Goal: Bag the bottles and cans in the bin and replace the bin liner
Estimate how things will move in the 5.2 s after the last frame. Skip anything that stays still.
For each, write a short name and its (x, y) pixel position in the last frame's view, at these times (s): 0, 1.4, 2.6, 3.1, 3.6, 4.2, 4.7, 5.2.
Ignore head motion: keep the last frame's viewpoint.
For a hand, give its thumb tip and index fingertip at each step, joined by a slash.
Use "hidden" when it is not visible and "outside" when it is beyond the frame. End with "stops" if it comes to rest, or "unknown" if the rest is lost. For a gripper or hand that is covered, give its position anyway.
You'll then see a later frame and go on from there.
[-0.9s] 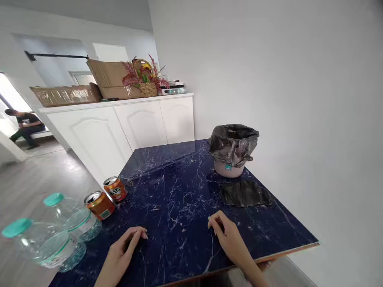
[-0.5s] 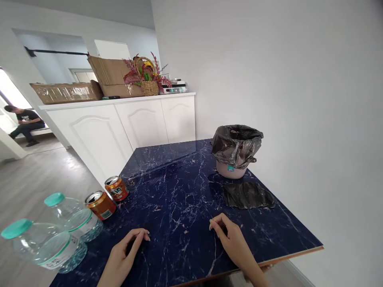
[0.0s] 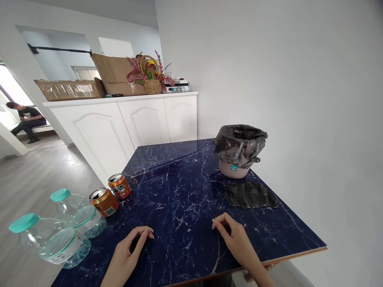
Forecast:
mauve plastic waste bin: (236, 158) (220, 161) (183, 196) stops
black plastic bin liner: (240, 145) (221, 148) (180, 186) stops
clear plastic bottle with teal cap: (56, 242) (56, 242) (56, 242) (49, 263) (103, 155) (170, 183) hidden hidden
clear plastic bottle with teal cap: (83, 214) (83, 214) (83, 214) (83, 214) (83, 214) (83, 214) (80, 224) (116, 205)
left hand: (149, 232)/(151, 238) (145, 238)/(150, 240) (50, 273)/(49, 256) (20, 259)/(17, 241) (91, 145)/(73, 105) (150, 164)/(153, 161) (78, 198)/(76, 189) unknown
right hand: (215, 220)/(215, 231) (224, 145)/(226, 144) (225, 213)/(225, 210) (222, 224)/(220, 224) stops

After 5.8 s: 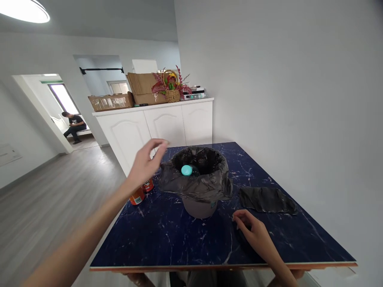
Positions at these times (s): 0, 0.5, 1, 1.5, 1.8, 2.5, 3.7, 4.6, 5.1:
black plastic bin liner: (197, 176) (197, 176) (197, 176) (197, 176) (197, 176) (197, 176) (197, 149) (125, 126) outside
orange drink can: (137, 197) (137, 199) (163, 145) (202, 164) (202, 164) hidden hidden hidden hidden
orange drink can: (148, 184) (148, 184) (148, 184) (148, 184) (147, 182) (204, 163) hidden hidden hidden
left hand: (168, 146)/(170, 146) (140, 195)/(138, 185) (163, 152)/(150, 128) (150, 159)/(148, 154) (154, 176)/(148, 170) (169, 135)/(166, 133) (167, 116)/(160, 115) unknown
right hand: (235, 217)/(233, 219) (235, 218)/(234, 219) (235, 217)/(233, 219) (235, 217)/(233, 218) (234, 218)/(233, 219) (234, 218)/(233, 219) (228, 116)/(232, 118) (231, 68)/(235, 69) (242, 199)/(243, 196)

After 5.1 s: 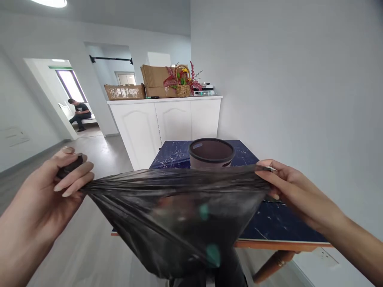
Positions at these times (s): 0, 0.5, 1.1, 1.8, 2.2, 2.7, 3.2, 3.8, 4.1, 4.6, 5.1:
black plastic bin liner: (180, 215) (199, 208) (189, 228) (176, 199) (175, 210) (173, 214) (178, 214) (181, 210) (178, 207) (180, 209) (179, 214)
left hand: (87, 157)/(68, 165) (143, 184)/(141, 174) (179, 216)/(180, 198) (165, 167)/(170, 162) (176, 191)/(176, 181) (174, 172)/(180, 166) (181, 194)/(174, 172) (169, 180)/(175, 181) (158, 170)/(166, 172) (164, 172)/(167, 180) (177, 181)/(176, 180)
right hand: (253, 169)/(252, 171) (263, 176)/(249, 176) (211, 210)/(207, 215) (194, 182)/(190, 182) (194, 193)/(189, 193) (177, 195)/(178, 177) (176, 177)/(170, 177) (185, 181)/(185, 176) (200, 174)/(195, 186) (197, 171)/(197, 180) (183, 188)/(179, 187)

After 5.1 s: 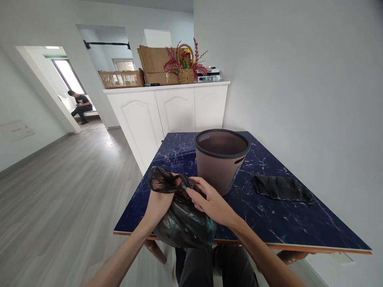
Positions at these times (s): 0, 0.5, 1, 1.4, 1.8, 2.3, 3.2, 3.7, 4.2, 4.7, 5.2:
black plastic bin liner: (184, 214) (185, 217) (189, 222) (187, 219) (187, 221) (186, 220) (181, 216) (275, 242) (284, 156) (262, 156) (262, 157)
left hand: (181, 179)/(180, 178) (181, 184)/(184, 187) (189, 196)/(194, 194) (186, 193)/(189, 200) (187, 190)/(186, 183) (194, 173)/(191, 187) (174, 177)/(173, 185) (171, 192)/(174, 191) (174, 192)/(175, 195) stops
right hand: (189, 188)/(184, 186) (198, 176)/(194, 183) (191, 177)/(188, 188) (198, 184)/(194, 197) (199, 185)/(200, 188) (197, 186)/(193, 185) (188, 196)/(189, 195) (294, 223)/(298, 228) (300, 139)/(299, 140) (267, 140)/(267, 142) (281, 151)/(284, 140)

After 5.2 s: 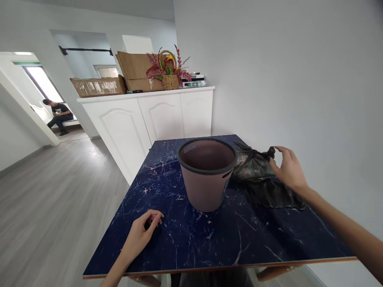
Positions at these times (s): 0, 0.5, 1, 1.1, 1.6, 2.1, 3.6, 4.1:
spare black plastic bin liner: (274, 195) (274, 195) (274, 195) (274, 195) (274, 195) (274, 195) (227, 244) (228, 261)
left hand: (161, 215)/(163, 219) (161, 217)/(161, 221) (159, 219)/(160, 222) (159, 219)/(160, 222) (160, 220)/(160, 223) (159, 220)/(160, 223) (225, 271)/(219, 241) (207, 257)/(185, 275)
right hand: (270, 159)/(272, 148) (254, 210)/(250, 199) (258, 209)/(253, 200) (260, 209)/(254, 201) (263, 209)/(256, 202) (263, 210)/(257, 202) (269, 267)/(249, 244) (268, 246)/(257, 224)

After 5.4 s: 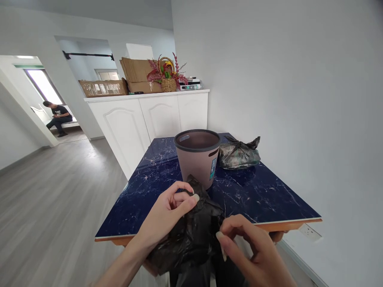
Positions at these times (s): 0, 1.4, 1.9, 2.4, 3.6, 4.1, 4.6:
spare black plastic bin liner: (191, 234) (210, 244) (196, 244) (192, 250) (194, 150) (178, 125) (188, 133)
left hand: (199, 196)/(194, 196) (196, 251)/(183, 251) (177, 189)/(176, 202) (238, 201)/(223, 200) (167, 167)/(195, 157) (171, 137)/(174, 95) (181, 148)/(180, 109)

